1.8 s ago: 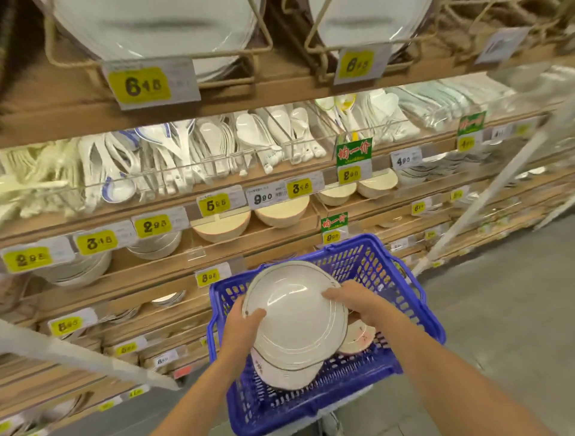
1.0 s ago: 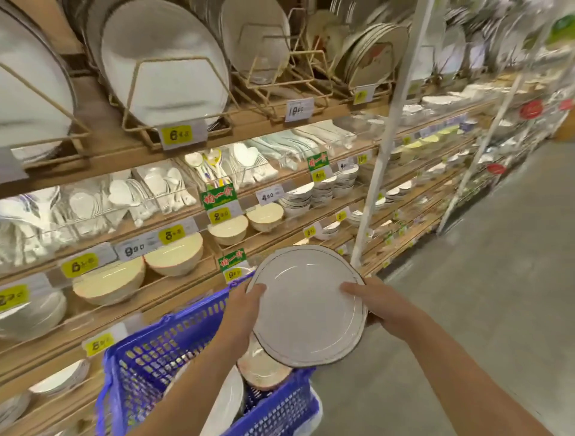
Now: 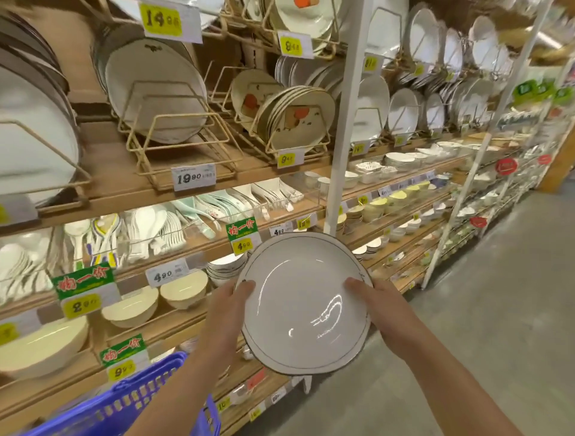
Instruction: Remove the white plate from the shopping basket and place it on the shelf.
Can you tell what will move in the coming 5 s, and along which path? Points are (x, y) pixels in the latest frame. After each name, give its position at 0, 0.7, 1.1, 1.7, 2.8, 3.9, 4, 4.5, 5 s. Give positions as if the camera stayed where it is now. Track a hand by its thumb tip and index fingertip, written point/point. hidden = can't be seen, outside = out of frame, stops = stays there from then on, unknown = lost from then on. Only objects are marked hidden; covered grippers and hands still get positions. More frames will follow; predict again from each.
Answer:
white plate with clover motif: (304, 303) (237, 191) (210, 126) (193, 74) (162, 78) (159, 93) (161, 94) (165, 103) (165, 103)
left hand: (252, 284)/(263, 279) (233, 227)/(217, 209) (170, 149)/(171, 133) (135, 73)/(134, 50) (104, 61)/(90, 60) (98, 65)/(116, 81) (104, 70)/(130, 91) (142, 132)/(168, 136) (24, 408)/(80, 374)
right hand: (347, 279)/(340, 286) (278, 187)/(276, 194) (259, 109)/(248, 93) (238, 77)/(224, 55) (201, 57)/(205, 61) (199, 69)/(197, 81) (199, 67)/(195, 81) (238, 93)/(230, 96) (206, 268)/(198, 272)

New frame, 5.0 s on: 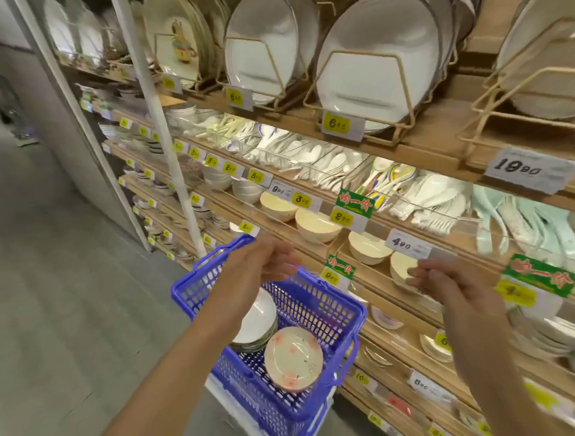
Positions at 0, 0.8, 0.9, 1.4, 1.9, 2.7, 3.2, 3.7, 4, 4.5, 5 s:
white plate with clover motif: (253, 315) (253, 315) (253, 315) (253, 315) (246, 320) (258, 297) (310, 337) outside outside outside outside
left hand: (266, 242)/(292, 252) (166, 288)/(176, 294) (172, 283)/(180, 289) (208, 283)/(208, 286) (223, 297)/(221, 303) (238, 263)/(244, 258) (296, 280)/(304, 277) outside outside (556, 329)/(560, 312) (568, 159)/outside
right hand: (430, 273)/(417, 267) (262, 321)/(254, 319) (264, 318)/(257, 316) (272, 323)/(267, 321) (262, 319)/(266, 321) (267, 302)/(268, 302) (316, 360)/(314, 362) outside outside outside outside

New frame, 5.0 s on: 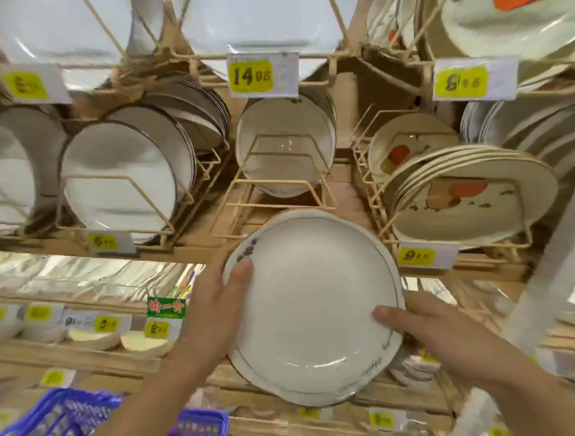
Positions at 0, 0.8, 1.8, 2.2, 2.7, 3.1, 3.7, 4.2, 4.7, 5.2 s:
white plate with clover motif: (314, 307) (343, 176) (280, 116) (284, 129) (290, 133) (291, 131) (287, 141) (287, 151) stops
left hand: (254, 253)/(263, 239) (258, 209)/(240, 149) (211, 137)/(220, 103) (226, 124)/(237, 110) (228, 99)/(262, 115) (231, 108)/(244, 117) (231, 124)/(239, 136) (212, 183)/(233, 180) (79, 422)/(124, 407) outside
right hand: (375, 306)/(360, 322) (451, 179)/(461, 139) (328, 120)/(323, 98) (322, 107)/(326, 98) (343, 94)/(327, 104) (343, 114)/(332, 118) (338, 119)/(339, 128) (352, 149)/(332, 144) (258, 346)/(235, 345) outside

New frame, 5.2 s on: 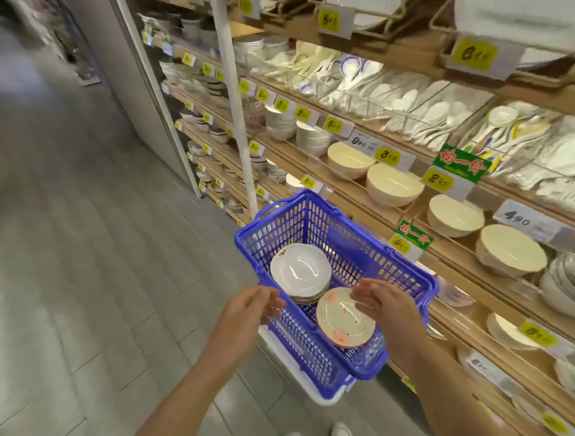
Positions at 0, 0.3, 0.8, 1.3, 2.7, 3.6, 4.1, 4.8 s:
white plate with clover motif: (300, 270) (300, 270) (300, 270) (299, 270) (323, 239) outside outside outside
left hand: (263, 289)/(281, 296) (245, 276)/(257, 280) (253, 231)/(261, 235) (281, 248)/(276, 251) (311, 199)/(313, 200) (516, 415)/(517, 427) outside outside
right hand: (370, 288)/(357, 282) (344, 284)/(333, 279) (325, 271)/(321, 275) (319, 276)/(321, 287) (344, 247)/(353, 253) outside outside outside

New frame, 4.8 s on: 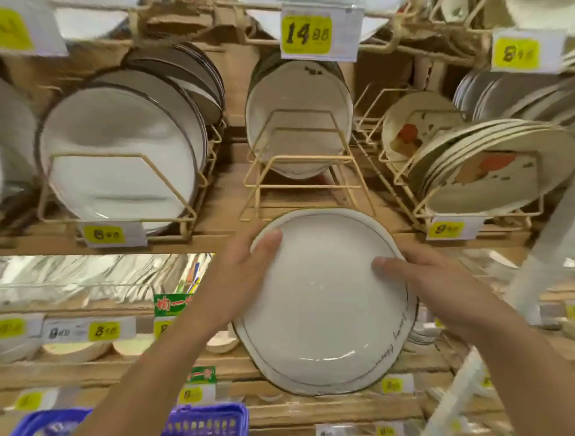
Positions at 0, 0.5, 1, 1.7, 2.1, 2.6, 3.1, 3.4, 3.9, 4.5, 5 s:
white plate with clover motif: (324, 301) (375, 194) (366, 83) (300, 117) (299, 98) (302, 98) (304, 97) (305, 105) (298, 117) (311, 116) (311, 116)
left hand: (280, 225)/(289, 232) (314, 166)/(323, 138) (277, 80)/(296, 40) (257, 102)/(254, 93) (259, 69)/(245, 69) (237, 68)/(273, 84) (242, 75)/(264, 82) (242, 83)/(258, 86) (240, 95)/(247, 109) (241, 105)/(272, 124) (78, 424)/(146, 403)
right hand: (374, 258)/(358, 254) (432, 153)/(430, 147) (441, 82)/(441, 45) (352, 94)/(341, 72) (336, 80)/(337, 66) (366, 69)/(334, 85) (361, 87)/(335, 86) (359, 80)/(341, 86) (353, 77)/(339, 96) (384, 101)/(363, 106) (296, 331)/(283, 339)

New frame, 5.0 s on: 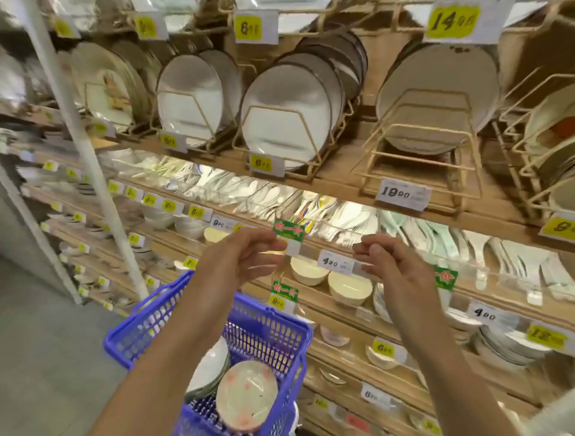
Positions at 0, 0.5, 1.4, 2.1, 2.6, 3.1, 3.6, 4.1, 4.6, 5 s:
white plate with clover motif: (203, 364) (203, 364) (203, 364) (194, 370) (190, 368) (194, 332) (215, 330) outside outside (455, 405)
left hand: (248, 233)/(276, 239) (73, 368)/(92, 372) (146, 326)/(148, 327) (168, 360)/(170, 366) (168, 357)/(170, 363) (170, 308)/(174, 304) (197, 288)/(198, 288) (274, 379)/(271, 381) (358, 411)/(364, 419) (401, 299)/(416, 331)
right hand: (369, 246)/(358, 245) (213, 347)/(202, 347) (211, 358)/(209, 363) (214, 351)/(225, 353) (214, 350)/(217, 354) (218, 326)/(215, 327) (238, 327)/(242, 329) outside outside outside/(539, 427)

